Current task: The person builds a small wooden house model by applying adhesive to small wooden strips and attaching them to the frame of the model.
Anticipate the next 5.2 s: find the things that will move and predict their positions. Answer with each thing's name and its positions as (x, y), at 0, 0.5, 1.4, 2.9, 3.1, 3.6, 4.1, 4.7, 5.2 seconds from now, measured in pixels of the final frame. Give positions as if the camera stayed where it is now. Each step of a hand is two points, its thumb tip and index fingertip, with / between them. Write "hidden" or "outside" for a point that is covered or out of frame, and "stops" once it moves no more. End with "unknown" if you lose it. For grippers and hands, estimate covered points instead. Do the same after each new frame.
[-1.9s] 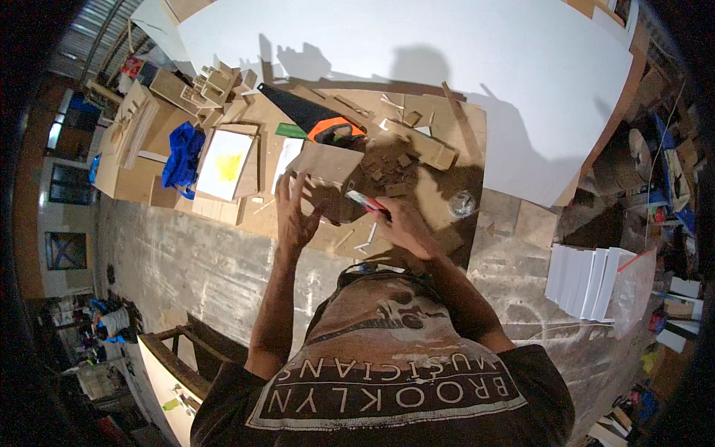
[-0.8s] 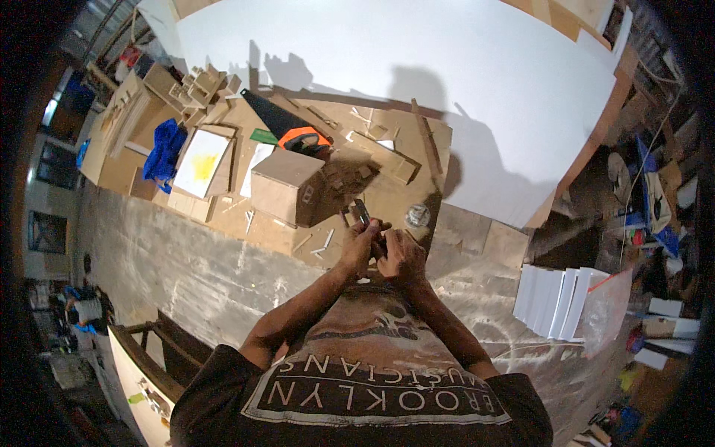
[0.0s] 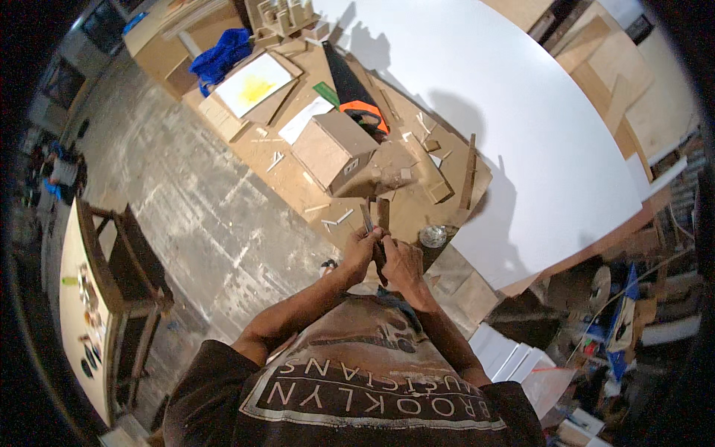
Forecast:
red utility knife: (371, 229) (370, 234) (354, 212) (342, 213) (341, 214) (384, 204) (384, 167) (377, 169) (386, 189)
left hand: (379, 230)/(385, 234) (377, 231)/(383, 231) (326, 163)/(303, 126) (333, 182)/(308, 127) (333, 184)/(307, 128) (324, 174)/(285, 142) (329, 204)/(320, 202) (331, 199)/(325, 203) (329, 202)/(325, 205)
right hand: (383, 258)/(386, 243) (387, 253)/(387, 239) (352, 218)/(356, 213) (343, 225)/(342, 208) (343, 229)/(342, 210) (376, 214)/(385, 209) (375, 161)/(374, 157) (367, 165)/(369, 160) (386, 192)/(386, 190)

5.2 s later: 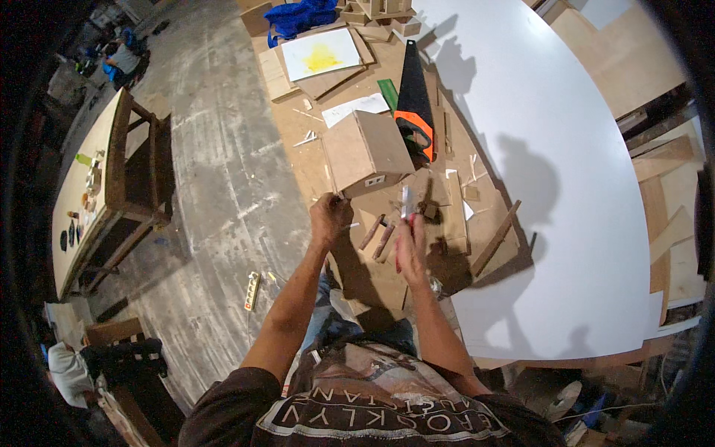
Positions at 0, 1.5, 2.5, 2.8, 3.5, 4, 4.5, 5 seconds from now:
red utility knife: (407, 218) (364, 226) (367, 226) (364, 238) (388, 250) stops
right hand: (405, 221)/(407, 219) (358, 211)/(360, 215) (363, 209)/(367, 212) (357, 229)/(359, 234) (419, 188)/(425, 177) (414, 185)/(409, 172) (408, 182)/(404, 167) (405, 180)/(403, 161)

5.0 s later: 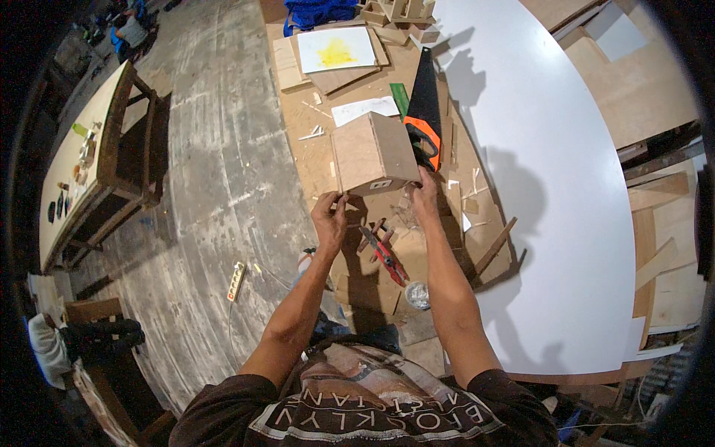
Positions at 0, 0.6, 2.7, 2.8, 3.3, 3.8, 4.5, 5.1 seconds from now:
left hand: (344, 198)/(342, 193) (348, 195)/(346, 192) (331, 150)/(338, 140) (327, 152)/(333, 161) (342, 181)/(352, 180) stops
right hand: (409, 186)/(410, 167) (413, 184)/(413, 165) (442, 194)/(437, 188) (442, 184)/(434, 180) (435, 161)/(433, 172) (432, 156)/(433, 166) (431, 142)/(427, 154) (428, 142)/(424, 151)

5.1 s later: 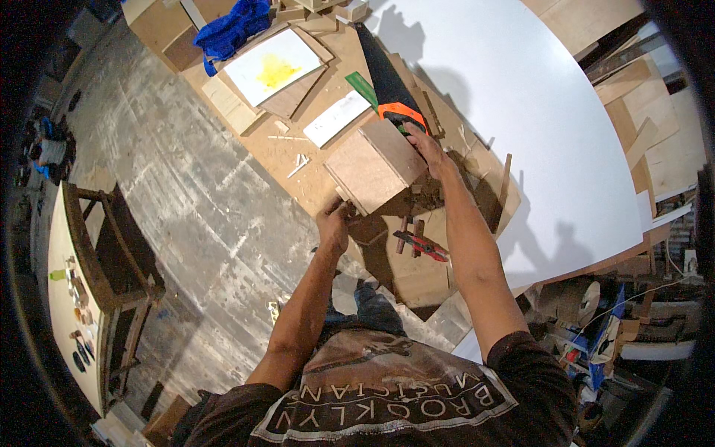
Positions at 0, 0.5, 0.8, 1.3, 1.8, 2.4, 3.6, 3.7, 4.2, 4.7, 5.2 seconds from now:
left hand: (347, 205)/(350, 194) (350, 205)/(351, 193) (351, 208)/(350, 192) (350, 210)/(350, 194) (353, 209)/(353, 192) (357, 207)/(357, 190) (337, 245)/(333, 241) (331, 249)/(326, 245) (321, 222)/(316, 200) (325, 174)/(334, 135) (332, 173)/(350, 142)
right hand: (410, 127)/(404, 131) (417, 129)/(405, 143) (417, 128)/(404, 144) (413, 125)/(410, 136) (416, 127)/(414, 143) (426, 127)/(417, 141) (418, 240)/(419, 231) (418, 243)/(420, 235) (397, 246)/(404, 232) (368, 216)/(384, 198) (369, 217)/(385, 199)

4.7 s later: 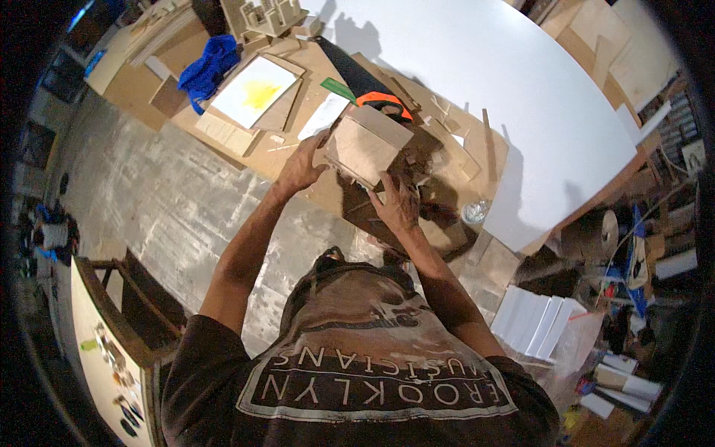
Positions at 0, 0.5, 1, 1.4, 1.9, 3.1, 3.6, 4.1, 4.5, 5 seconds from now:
left hand: (326, 168)/(324, 131) (331, 164)/(340, 132) (331, 162)/(340, 133) (303, 156)/(300, 131) (276, 271)/(272, 279) (427, 258)/(429, 254) (403, 254)/(405, 246) (303, 209)/(302, 216) (286, 178)/(284, 194) (301, 171)/(299, 164)
right hand: (374, 193)/(383, 173) (375, 192)/(384, 172) (377, 193)/(385, 172) (382, 204)/(395, 190) (418, 278)/(420, 286) (449, 241)/(434, 221) (413, 234)/(408, 213) (416, 243)/(418, 247) (392, 238)/(396, 243) (382, 240)/(390, 238)

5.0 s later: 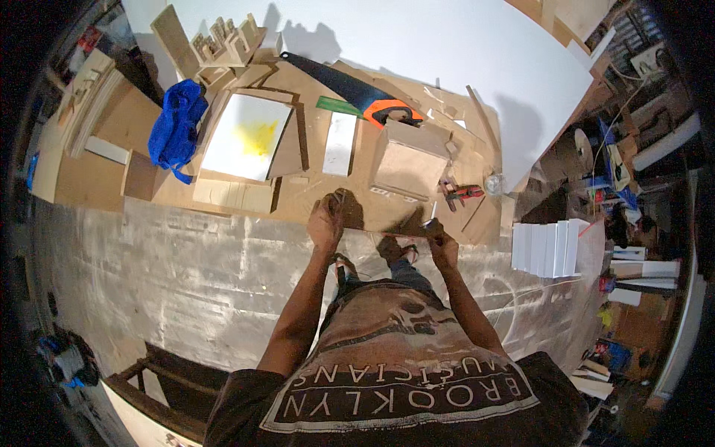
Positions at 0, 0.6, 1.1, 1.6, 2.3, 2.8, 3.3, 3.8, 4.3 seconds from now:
left hand: (338, 205)/(332, 198) (324, 195)/(323, 182) (313, 198)/(309, 191) (288, 242)/(287, 246) (310, 159)/(302, 152) (333, 153)/(321, 127) (328, 183)/(324, 172) (420, 226)/(422, 213) (400, 222)/(398, 214)
right hand: (429, 237)/(434, 232) (426, 225)/(433, 214) (466, 176)/(470, 169) (456, 153)/(458, 140) (474, 168)/(487, 154) (445, 265)/(459, 258) (433, 211)/(436, 211) (454, 230)/(455, 226) (425, 223)/(423, 221)

